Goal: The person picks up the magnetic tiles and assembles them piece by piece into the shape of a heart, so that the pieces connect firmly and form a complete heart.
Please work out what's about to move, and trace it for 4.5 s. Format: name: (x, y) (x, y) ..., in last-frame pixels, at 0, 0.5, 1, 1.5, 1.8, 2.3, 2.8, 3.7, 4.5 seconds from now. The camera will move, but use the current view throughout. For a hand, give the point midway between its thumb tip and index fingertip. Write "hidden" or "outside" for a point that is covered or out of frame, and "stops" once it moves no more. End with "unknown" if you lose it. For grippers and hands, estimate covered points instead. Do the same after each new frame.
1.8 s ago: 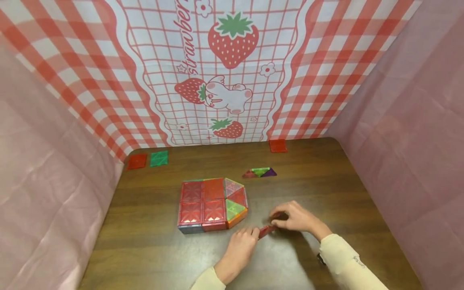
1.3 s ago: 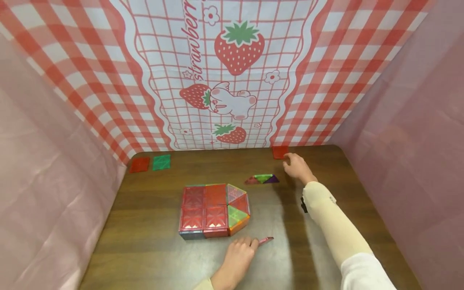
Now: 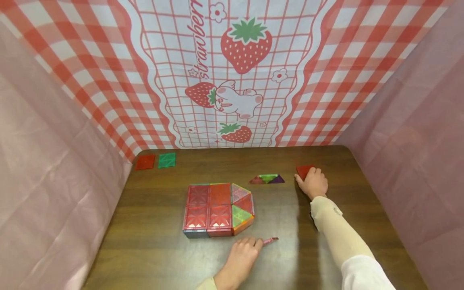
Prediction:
red and pink trapezoid of triangle tiles: (266, 242) (270, 237) (270, 229) (270, 222) (269, 218) (271, 215) (270, 219) (270, 216) (270, 210)
red square tile: (304, 172) (307, 194) (286, 214) (282, 216) (281, 215) (284, 211) (279, 206) (282, 199) (282, 199)
red, green and purple trapezoid of triangle tiles: (267, 179) (267, 179) (267, 179) (267, 179) (267, 179) (267, 179) (267, 179) (275, 178) (310, 213)
left hand: (262, 246) (266, 243) (269, 237) (270, 231) (270, 226) (274, 220) (277, 230) stops
right hand: (308, 174) (310, 191) (290, 209) (284, 213) (283, 210) (284, 208) (282, 203) (287, 180) (321, 222)

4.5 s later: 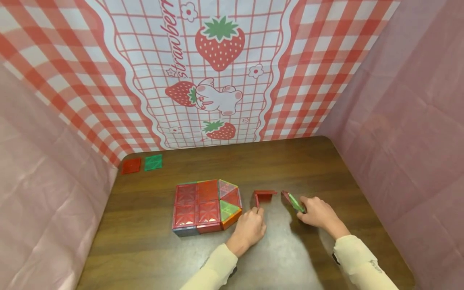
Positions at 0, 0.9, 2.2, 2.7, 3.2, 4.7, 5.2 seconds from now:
red, green and purple trapezoid of triangle tiles: (294, 202) (278, 199) (280, 198) (280, 199) (279, 200) (279, 207) (280, 210)
green square tile: (153, 163) (153, 163) (155, 159) (154, 162) (157, 175) (272, 191) (274, 196)
left hand: (265, 218) (265, 210) (166, 169) (164, 174) (167, 184) (277, 190) (279, 196)
right hand: (304, 210) (282, 199) (283, 198) (285, 201) (285, 212) stops

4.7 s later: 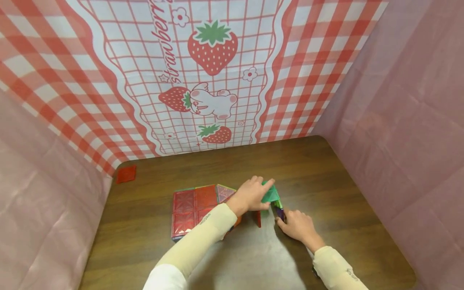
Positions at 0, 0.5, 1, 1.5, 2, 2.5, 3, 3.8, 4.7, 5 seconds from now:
red square tile: (126, 174) (126, 174) (126, 174) (126, 174) (126, 174) (126, 174) (128, 174) (146, 192) (222, 174) (268, 206)
left hand: (276, 192) (278, 198) (276, 198) (271, 193) (174, 144) (151, 183) (147, 186) (154, 197) (224, 180) (268, 210)
right hand: (285, 217) (284, 217) (283, 215) (283, 216) (283, 216) (284, 219) (284, 221) (284, 220) (280, 184) (274, 184)

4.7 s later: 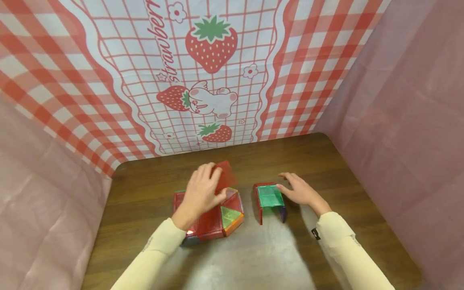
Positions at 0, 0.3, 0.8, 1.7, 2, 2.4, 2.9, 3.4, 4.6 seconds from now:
large red magnetic tile assembly: (209, 216) (209, 216) (209, 216) (209, 216) (207, 213) (205, 212) (223, 212) (234, 213) (241, 213)
red and pink trapezoid of triangle tiles: (259, 206) (259, 206) (259, 206) (259, 206) (255, 192) (253, 183) (248, 172) (244, 167) (221, 175)
red square tile: (265, 184) (265, 184) (265, 184) (265, 184) (260, 181) (257, 170) hidden hidden hidden
red, green and purple trapezoid of triangle tiles: (283, 211) (283, 211) hidden hidden hidden hidden hidden (261, 185) hidden
green square tile: (270, 196) (270, 196) (270, 196) (266, 193) (267, 191) (270, 178) (261, 164) (262, 161) hidden
red square tile: (223, 176) (270, 207) (280, 218) (266, 220) (264, 210) (272, 198) hidden hidden hidden
left hand: (225, 181) (270, 211) (282, 220) (206, 193) (181, 203) (182, 203) (200, 203) (213, 202) (219, 202)
right hand: (282, 183) (276, 183) (276, 182) (267, 188) (266, 191) (271, 178) (265, 166) (264, 161) (232, 167)

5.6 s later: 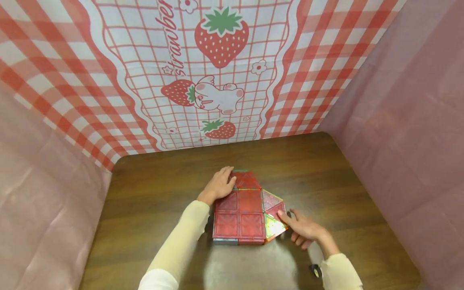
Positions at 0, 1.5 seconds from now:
large red magnetic tile assembly: (249, 215) (238, 209)
red and pink trapezoid of triangle tiles: (244, 180) (214, 184)
green square tile: (240, 171) (203, 180)
left hand: (239, 171) (206, 186)

